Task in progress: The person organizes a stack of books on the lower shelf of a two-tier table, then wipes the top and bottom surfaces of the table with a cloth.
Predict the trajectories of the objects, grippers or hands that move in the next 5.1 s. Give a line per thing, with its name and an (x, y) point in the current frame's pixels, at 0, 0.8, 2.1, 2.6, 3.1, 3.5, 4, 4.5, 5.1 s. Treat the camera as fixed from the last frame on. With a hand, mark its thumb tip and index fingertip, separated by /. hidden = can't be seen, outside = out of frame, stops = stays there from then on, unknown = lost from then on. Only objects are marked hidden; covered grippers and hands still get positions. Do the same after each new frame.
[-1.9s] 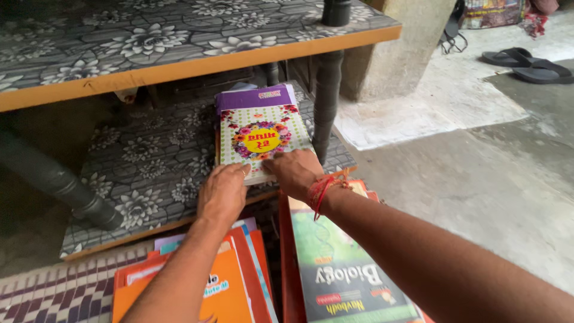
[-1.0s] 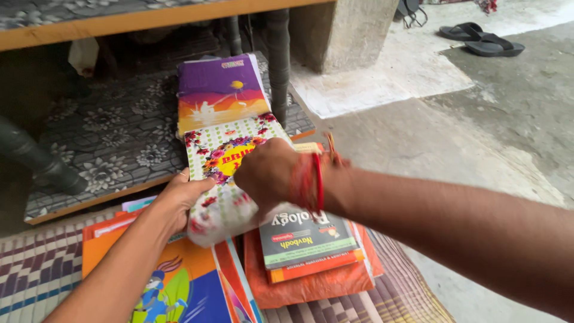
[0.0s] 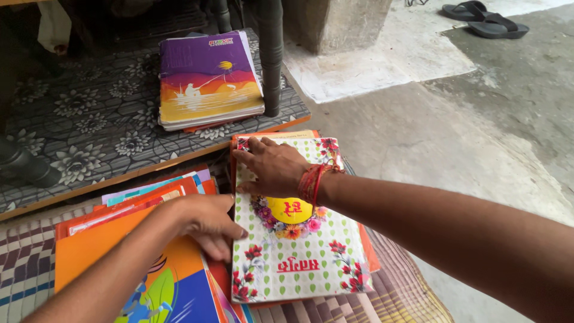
purple fisherman-cover notebook bundle: (210, 79) (210, 76) (155, 138) (150, 214) (148, 262) (183, 257) stops
left hand: (245, 236)/(245, 222) (206, 129)/(202, 101) (97, 204)/(107, 171) (113, 281)/(107, 231) (137, 224)/(114, 182) (174, 158)/(152, 121) (195, 133)/(190, 105) (201, 131)/(185, 106) (192, 116)/(188, 114)
right hand: (240, 190)/(236, 151) (223, 130)/(223, 90) (178, 173)/(174, 164) (160, 273)/(157, 258) outside (192, 150)/(183, 125) (207, 140)/(209, 102) (215, 120)/(210, 108) (220, 130)/(198, 105)

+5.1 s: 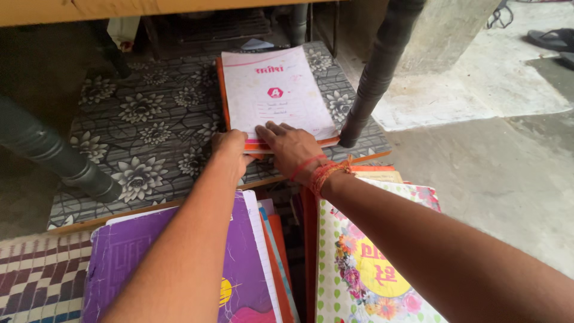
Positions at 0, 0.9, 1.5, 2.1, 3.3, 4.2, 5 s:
white and pink notebook bundle: (275, 97) (169, 203) outside outside stops
thin orange book: hidden (284, 114) (284, 114) (284, 114) (282, 99) (148, 271) outside
left hand: (247, 134)/(241, 131) (126, 164)/(139, 177) outside (216, 175)/(206, 156) (262, 129)/(264, 128) (61, 310)/(71, 298) outside/(23, 279)
right hand: (279, 156)/(260, 126) (175, 231)/(175, 203) outside (232, 194)/(241, 165) (274, 181)/(284, 121) (186, 298)/(162, 254) outside

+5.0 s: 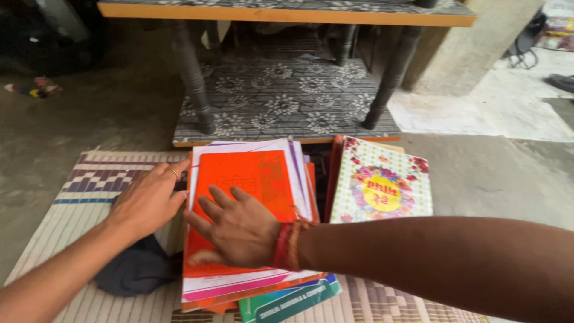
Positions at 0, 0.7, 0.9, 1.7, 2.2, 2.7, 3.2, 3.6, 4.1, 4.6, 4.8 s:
thin orange book: (244, 202) (237, 185) (237, 185) (237, 185) hidden hidden hidden hidden hidden hidden hidden
dark grey cloth: (139, 267) (139, 267) (133, 250) hidden outside outside outside outside outside outside outside
left hand: (184, 195)/(186, 159) (136, 264)/(138, 237) (126, 230)/(123, 221) outside unknown
right hand: (195, 265)/(192, 210) (148, 245)/(141, 215) (145, 238)/(134, 205) outside unknown

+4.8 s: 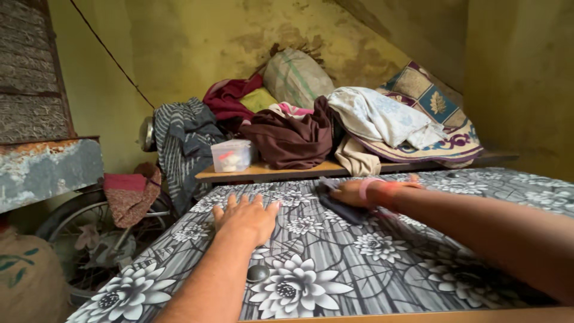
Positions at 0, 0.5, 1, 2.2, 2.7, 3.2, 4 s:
dark grey cloth: (341, 204) (310, 245) (266, 250) (248, 252) (337, 239) (384, 223) (502, 254)
left hand: (275, 202)/(257, 194) (254, 181)/(229, 185) (252, 176)/(236, 185) (227, 166)/(207, 172) (279, 196)/(261, 181) (328, 207)/(306, 196) (452, 206)/(415, 180)
right hand: (327, 195)/(337, 197) (287, 227)/(280, 216) (244, 229)/(240, 224) (228, 234)/(229, 229) (330, 223)/(328, 214) (379, 207)/(380, 204) (475, 229)/(445, 212)

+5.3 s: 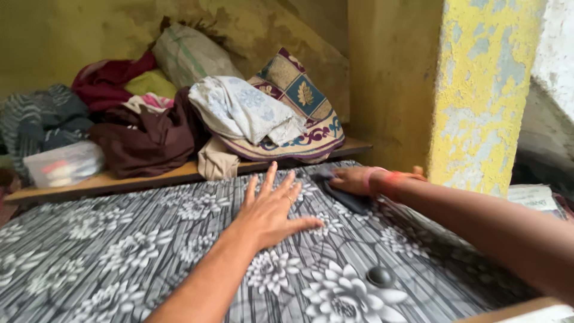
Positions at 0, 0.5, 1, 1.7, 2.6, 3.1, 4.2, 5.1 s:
dark grey cloth: (345, 195) (366, 214) (396, 269) (338, 230) (245, 203) (239, 239) (141, 220) (13, 307)
left hand: (316, 226)/(293, 183) (317, 217)/(288, 192) (332, 217)/(307, 199) (283, 218)/(269, 200) (180, 215)/(172, 193) (152, 194)/(140, 185) (42, 228)/(42, 220) outside/(8, 198)
right hand: (332, 183)/(333, 176) (361, 204)/(357, 190) (392, 248)/(374, 222) (337, 219)/(328, 214) (231, 196)/(242, 192) (212, 220)/(215, 213) (123, 216)/(132, 211) outside

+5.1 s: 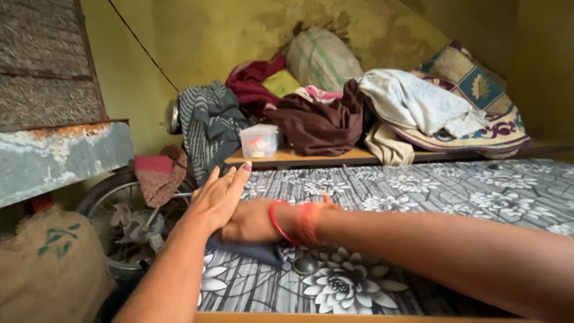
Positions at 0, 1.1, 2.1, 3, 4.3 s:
dark grey cloth: (247, 249) (381, 263) (492, 261) outside (493, 183)
left hand: (244, 165)/(235, 163) (347, 207)/(326, 192) (421, 204)/(385, 195) (512, 204)/(476, 182) (506, 191)/(484, 169)
right hand: (225, 235)/(221, 224) (362, 231)/(347, 223) (472, 233)/(456, 217) outside/(548, 206) (487, 184)/(474, 180)

